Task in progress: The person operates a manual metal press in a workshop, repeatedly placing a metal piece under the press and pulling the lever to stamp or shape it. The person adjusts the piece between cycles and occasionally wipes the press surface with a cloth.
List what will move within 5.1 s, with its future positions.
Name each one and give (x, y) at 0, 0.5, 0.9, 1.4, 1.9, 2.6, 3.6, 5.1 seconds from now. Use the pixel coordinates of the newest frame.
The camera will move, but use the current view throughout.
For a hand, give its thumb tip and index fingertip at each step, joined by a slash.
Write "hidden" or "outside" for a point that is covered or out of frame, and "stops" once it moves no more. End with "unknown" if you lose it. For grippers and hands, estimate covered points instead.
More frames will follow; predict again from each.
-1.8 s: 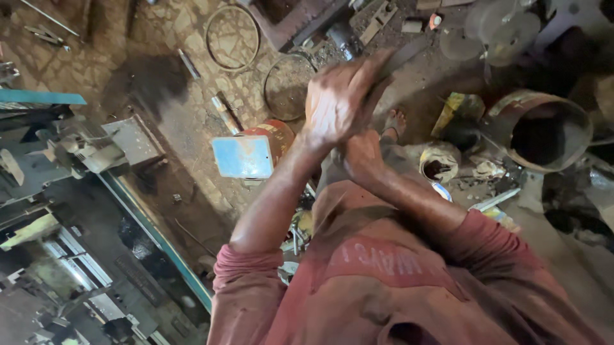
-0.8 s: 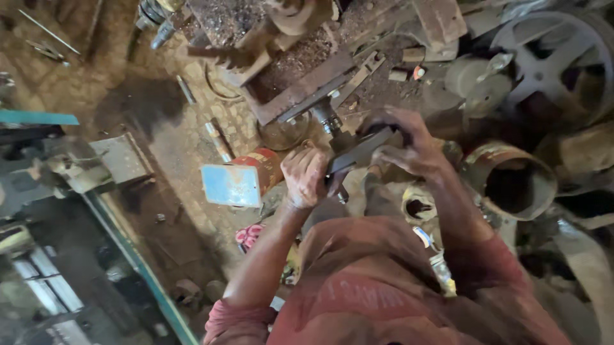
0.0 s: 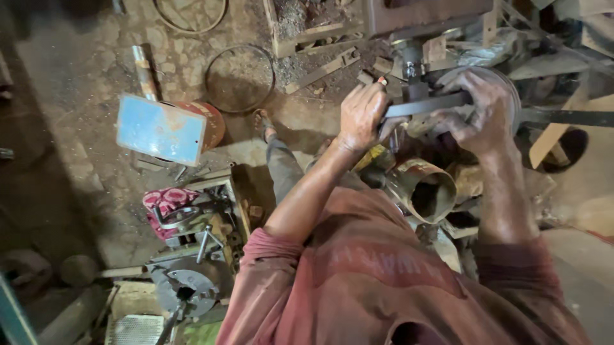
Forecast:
metal handwheel with crank handle: (424, 105) (441, 87) (444, 105) (437, 111) (437, 128) (410, 114) (445, 116) (422, 112)
left hand: (407, 120)/(388, 99) (460, 84)/(465, 66) (434, 108)/(446, 84) (414, 151)/(432, 107) (407, 141)/(433, 111) (374, 130)/(398, 112) (428, 146)/(467, 94) (419, 123)/(452, 85)
right hand: (428, 110)/(449, 88) (490, 81)/(471, 60) (452, 100)/(467, 83) (437, 112)/(465, 93) (484, 87)/(489, 72) (435, 101)/(474, 99) (485, 94)/(492, 90) (407, 121)/(464, 103)

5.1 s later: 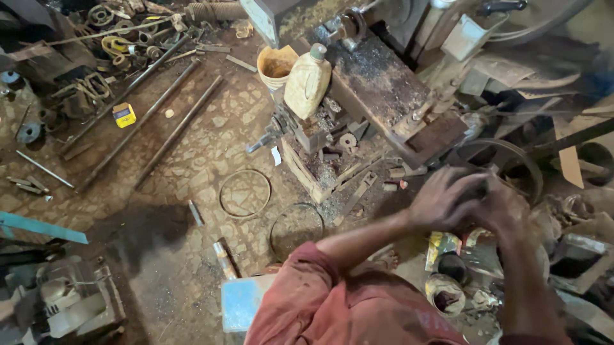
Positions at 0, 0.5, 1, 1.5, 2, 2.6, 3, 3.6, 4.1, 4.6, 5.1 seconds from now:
metal handwheel with crank handle: (468, 196) (474, 194) (467, 197) (452, 197) (448, 192) (453, 188) (458, 182) (456, 179) (455, 186) (466, 182) (480, 192)
left hand: (476, 204)/(479, 177) (509, 186)/(502, 179) (506, 180)/(500, 177) (483, 182)/(490, 166) (473, 176)/(471, 174) (473, 183)/(474, 164) (472, 189)/(472, 170) (454, 191)/(448, 179) (448, 201)/(439, 190) (478, 180)/(476, 165) (481, 194)/(478, 176)
right hand: (460, 206)/(488, 178) (440, 210)/(465, 186) (436, 219)/(452, 202) (423, 227)/(428, 215) (423, 230)/(422, 221) (452, 215)/(453, 204) (468, 173)/(458, 161) (462, 175)/(466, 160) (459, 184)/(467, 163) (486, 162)/(468, 155) (496, 185)/(498, 170)

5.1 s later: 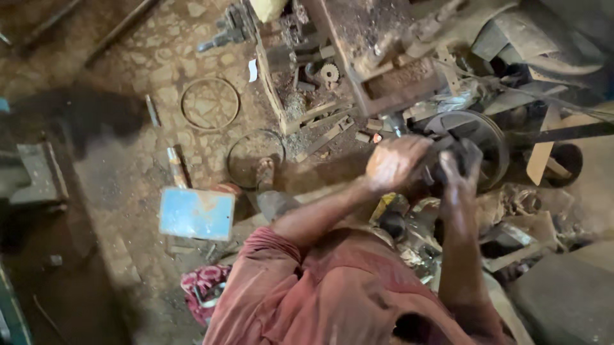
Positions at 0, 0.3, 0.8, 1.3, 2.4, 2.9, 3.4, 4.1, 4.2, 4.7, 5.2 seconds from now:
metal handwheel with crank handle: (427, 158) (420, 164) (418, 169) (404, 169) (407, 156) (403, 156) (399, 173) (401, 164) (399, 163) (394, 171) (390, 174)
cream plastic jug: (269, 7) (269, 7) outside hidden hidden hidden hidden hidden hidden outside outside
left hand: (426, 161)/(430, 140) (341, 130)/(346, 105) (262, 5)/outside outside outside outside outside outside outside outside outside
right hand: (446, 155)/(456, 140) (453, 144)/(451, 133) (433, 162)/(460, 162) (416, 173)/(436, 169) (409, 158)/(416, 153) (404, 162)/(427, 157) (402, 178)/(418, 175) (399, 178)/(420, 177) (396, 173)/(415, 174) (395, 173)/(399, 178) (397, 166)/(401, 178)

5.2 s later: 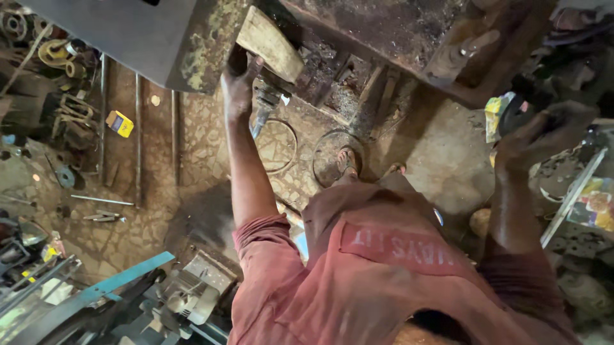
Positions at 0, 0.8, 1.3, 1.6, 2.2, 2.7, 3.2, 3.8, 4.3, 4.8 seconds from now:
metal handwheel with crank handle: (537, 120) (607, 67) (579, 55) (565, 66) (569, 84) (573, 94) (584, 90) (583, 95) (564, 103) (576, 90)
cream plastic jug: (269, 45) (282, 57) stops
left hand: (264, 59)/(243, 37) outside/(604, 31) (589, 63)/(582, 33) (584, 82)/(578, 47) (552, 110)/(550, 92) (542, 130)/(545, 101) outside outside outside (606, 77)/outside
right hand: (544, 108)/(553, 113) outside (596, 30)/(574, 11) (581, 46)/outside (574, 97)/(606, 25) (568, 119)/(608, 42) (569, 107)/(607, 77) (548, 120)/(564, 106) (512, 139)/(529, 121) (527, 155)/(535, 133)

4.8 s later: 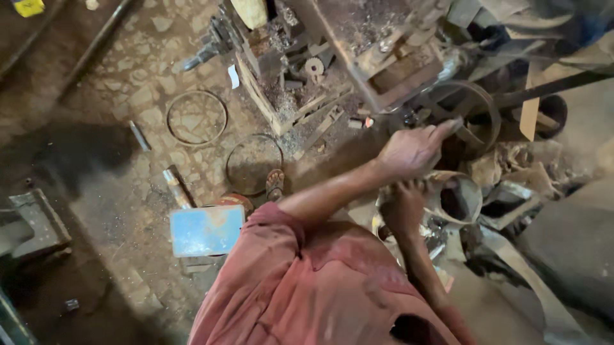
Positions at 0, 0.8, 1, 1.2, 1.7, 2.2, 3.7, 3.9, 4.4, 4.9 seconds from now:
metal handwheel with crank handle: (427, 149) (425, 131) (424, 131) (418, 132) (433, 125) (425, 126) (437, 137) (433, 142) (419, 152) (419, 134)
left hand: (443, 142)/(453, 118) (431, 141)/(433, 121) (419, 146)/(418, 128) (403, 149)/(400, 133) (423, 144)/(424, 121) (428, 137)/(424, 123) (446, 141)/(441, 131) (435, 152)/(435, 133) (413, 169)/(416, 146) (395, 152)/(391, 142)
right hand: (387, 191)/(397, 176) (448, 112)/(436, 97) (440, 120)/(437, 101) (425, 132)/(430, 117) (459, 126)/(444, 98) (441, 117)/(432, 100) (447, 109)/(447, 103) (445, 108)/(460, 107) (422, 130)/(455, 121) (448, 121)/(436, 111)

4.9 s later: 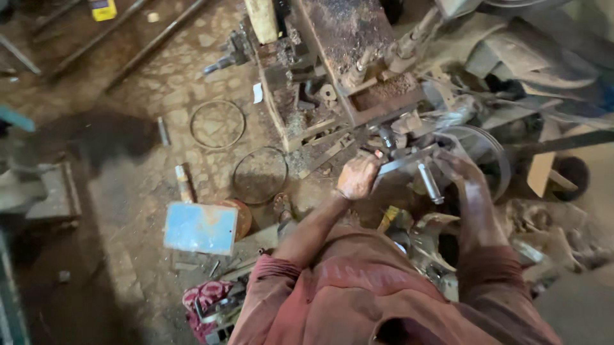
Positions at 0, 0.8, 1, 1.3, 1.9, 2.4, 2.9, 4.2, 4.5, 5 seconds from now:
metal handwheel with crank handle: (405, 160) (390, 157) (392, 158) (396, 157) (392, 154) (401, 157) (411, 169) (401, 167) (405, 172) (407, 168)
cream plastic jug: (262, 17) (262, 17) (262, 17) (262, 17) (262, 17) (262, 17) (262, 17) outside (287, 32) (406, 8)
left hand: (381, 175)/(379, 165) (390, 186)/(356, 155) (384, 191)/(359, 156) (382, 194)/(363, 156) (383, 181)/(358, 152) (407, 162)/(410, 149) (403, 177)/(408, 159) (247, 2)/outside (264, 13)/(282, 21) outside/(391, 12)
right hand: (432, 150)/(424, 140) (385, 168)/(399, 156) (383, 174)/(393, 152) (427, 156)/(418, 134) (414, 146)/(412, 134) (413, 160)/(416, 140) (453, 146)/(425, 146) (402, 165)/(413, 159) (406, 168)/(420, 161) (414, 169)/(421, 164)

